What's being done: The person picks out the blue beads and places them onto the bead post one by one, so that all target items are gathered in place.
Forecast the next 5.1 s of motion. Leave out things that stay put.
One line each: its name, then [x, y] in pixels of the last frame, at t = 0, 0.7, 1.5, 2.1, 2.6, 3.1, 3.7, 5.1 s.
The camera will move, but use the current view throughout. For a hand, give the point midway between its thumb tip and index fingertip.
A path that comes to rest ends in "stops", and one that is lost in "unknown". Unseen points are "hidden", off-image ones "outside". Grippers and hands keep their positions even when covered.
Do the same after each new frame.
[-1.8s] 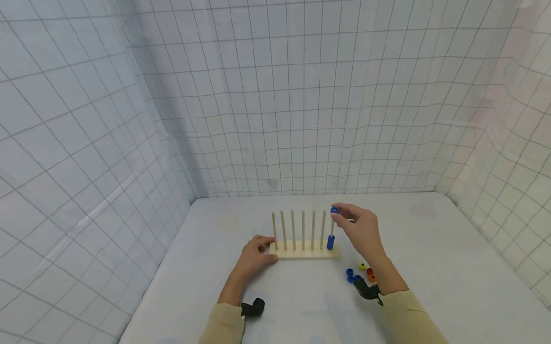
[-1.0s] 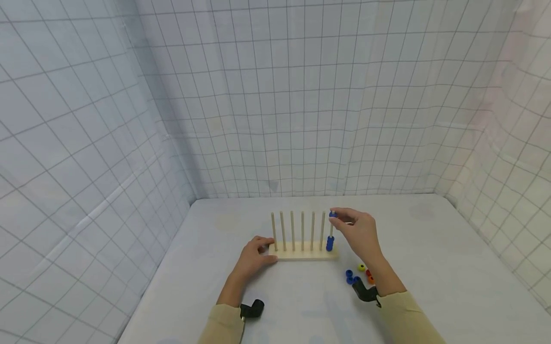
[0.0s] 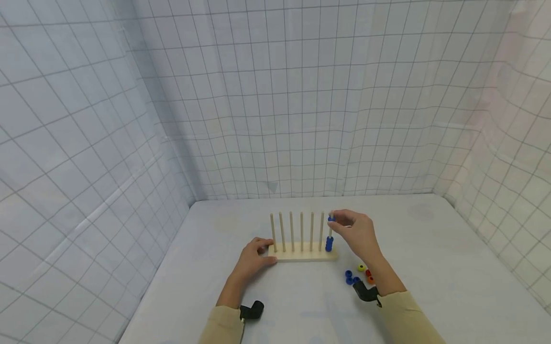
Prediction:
blue bead: [331, 219] [331, 223] [331, 227] [331, 230] [330, 234] stops
right hand: [320, 219] [320, 224] [319, 227] [320, 231] [319, 235] [319, 237] [320, 234] [336, 262]

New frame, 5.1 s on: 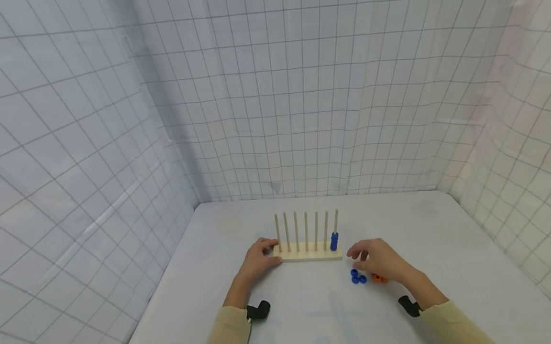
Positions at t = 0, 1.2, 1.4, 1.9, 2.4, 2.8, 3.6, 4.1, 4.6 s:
blue bead: [354, 273] [352, 269] [351, 268] [349, 266] [350, 257] [350, 247] [349, 222] [347, 214] [342, 211]
right hand: [341, 261] [341, 267] [341, 268] [339, 267] [340, 259] [339, 250] [338, 224] [336, 215] [333, 213]

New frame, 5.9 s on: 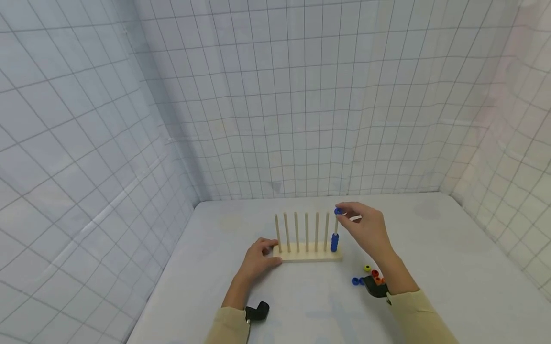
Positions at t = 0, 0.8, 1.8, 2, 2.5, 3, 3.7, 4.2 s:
blue bead: [338, 211] [337, 212] [337, 213] [337, 215] [337, 218] [337, 221] [337, 226] [336, 228]
right hand: [328, 212] [327, 211] [327, 213] [327, 215] [327, 217] [328, 220] [327, 225] [327, 227]

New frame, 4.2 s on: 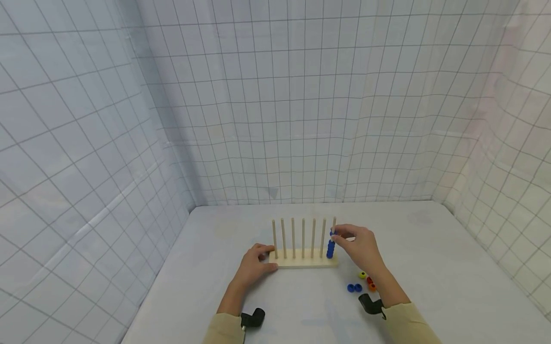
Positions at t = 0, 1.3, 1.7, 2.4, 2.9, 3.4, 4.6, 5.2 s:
right hand: [323, 233] [323, 237] [329, 242] [337, 266] [334, 276] [336, 284] [338, 289] [338, 288]

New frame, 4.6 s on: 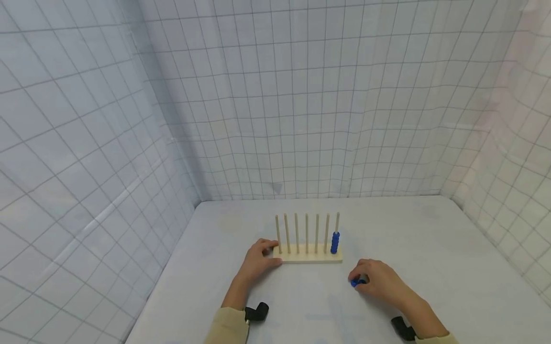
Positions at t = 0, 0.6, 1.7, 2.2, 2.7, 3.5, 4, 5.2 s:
blue bead: [355, 283] [354, 282] [354, 279] [355, 271] [358, 263] [364, 246] [363, 238] [357, 224]
right hand: [343, 285] [343, 284] [343, 280] [343, 272] [347, 264] [353, 249] [351, 240] [345, 225]

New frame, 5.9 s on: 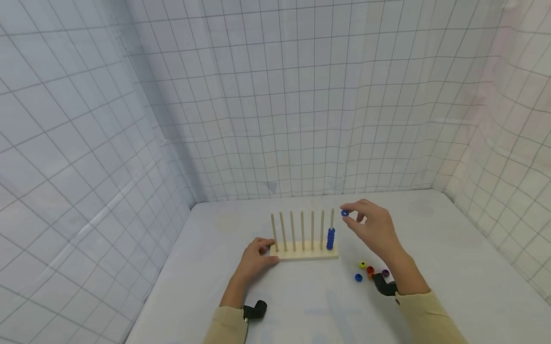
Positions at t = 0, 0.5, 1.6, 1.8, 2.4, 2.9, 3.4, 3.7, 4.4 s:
blue bead: [345, 212] [338, 209] [333, 209] [333, 210] [333, 210] [333, 211] [332, 213] [332, 215] [332, 218]
right hand: [333, 214] [328, 210] [323, 210] [323, 210] [322, 210] [323, 211] [322, 214] [322, 216] [322, 218]

